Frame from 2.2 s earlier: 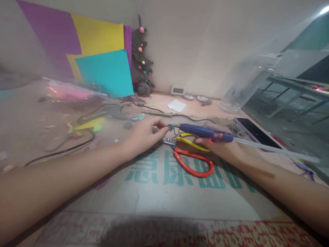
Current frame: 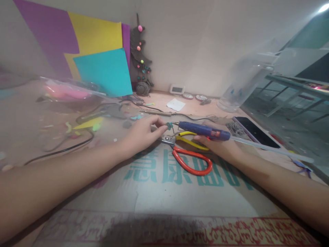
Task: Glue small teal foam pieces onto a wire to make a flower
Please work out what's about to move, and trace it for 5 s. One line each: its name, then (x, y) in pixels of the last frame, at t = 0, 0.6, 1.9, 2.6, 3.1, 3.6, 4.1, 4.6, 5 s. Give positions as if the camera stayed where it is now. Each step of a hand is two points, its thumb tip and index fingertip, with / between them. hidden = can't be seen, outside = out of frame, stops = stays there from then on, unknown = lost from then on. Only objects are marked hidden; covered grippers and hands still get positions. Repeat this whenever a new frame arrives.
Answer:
dark blue hot glue gun: (205, 131) (204, 131) (203, 133) (204, 132) (204, 131) (216, 112) (196, 95) (196, 100) (196, 100)
right hand: (191, 136)/(201, 137) (191, 135)/(199, 136) (190, 138)/(199, 138) (191, 136)/(201, 137) (191, 136)/(201, 137) (207, 117)/(201, 123) (193, 100)/(195, 102) (200, 105)/(203, 108) (170, 124)/(169, 111)

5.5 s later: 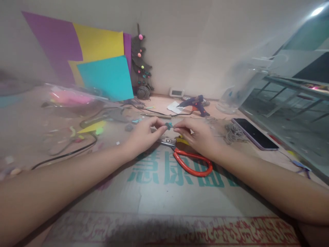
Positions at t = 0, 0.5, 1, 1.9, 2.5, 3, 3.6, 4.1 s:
left hand: (166, 127)/(164, 130) (168, 128)/(165, 131) (169, 128)/(167, 130) (170, 131)/(168, 133) stops

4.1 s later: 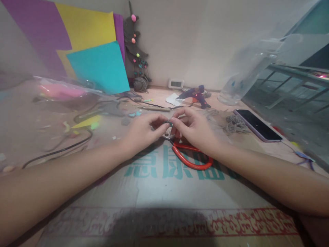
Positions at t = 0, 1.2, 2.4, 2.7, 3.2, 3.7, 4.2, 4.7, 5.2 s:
left hand: (168, 124)/(168, 127) (169, 121)/(170, 120) (167, 122)/(168, 123) (169, 123)/(169, 123) (167, 120)/(165, 124) (167, 126)/(165, 130) (172, 129)/(172, 127) (166, 127)/(170, 129) (168, 128)/(171, 131)

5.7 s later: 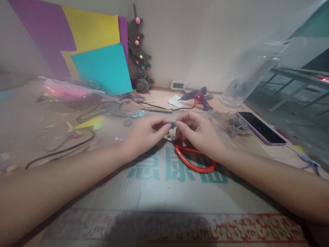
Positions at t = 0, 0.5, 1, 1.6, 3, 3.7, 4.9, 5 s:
teal foam flower on wire: (173, 125) (172, 124) (172, 123) (172, 124) (172, 124) (169, 118) (173, 120) (173, 120)
left hand: (170, 126)/(171, 131) (170, 124)/(171, 131) (169, 123)/(169, 129) (170, 124)/(169, 131) (171, 125)/(172, 130) (169, 118)/(168, 123) (172, 121)/(171, 123) (172, 121)/(170, 123)
right hand: (175, 123)/(178, 125) (172, 125)/(168, 119) (179, 116)/(175, 119) (180, 123)/(176, 120) (174, 126)/(179, 129) (172, 124)/(171, 115) (169, 121)/(173, 126) (169, 122)/(173, 126)

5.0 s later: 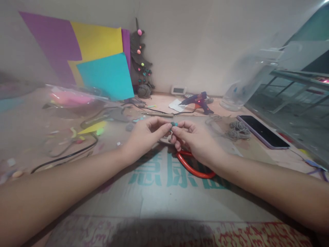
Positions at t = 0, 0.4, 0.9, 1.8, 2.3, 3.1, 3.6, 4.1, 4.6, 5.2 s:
teal foam flower on wire: (174, 125) (173, 126) (171, 129) (173, 128) (173, 130) (172, 131) (171, 131) (171, 131) (171, 131) (172, 128)
left hand: (173, 125)/(171, 128) (173, 125)/(168, 129) (172, 124)/(170, 130) (172, 129)/(168, 132) (170, 131)/(168, 134) (172, 128)/(168, 135) (170, 128)/(166, 134) (170, 131)/(168, 134) stops

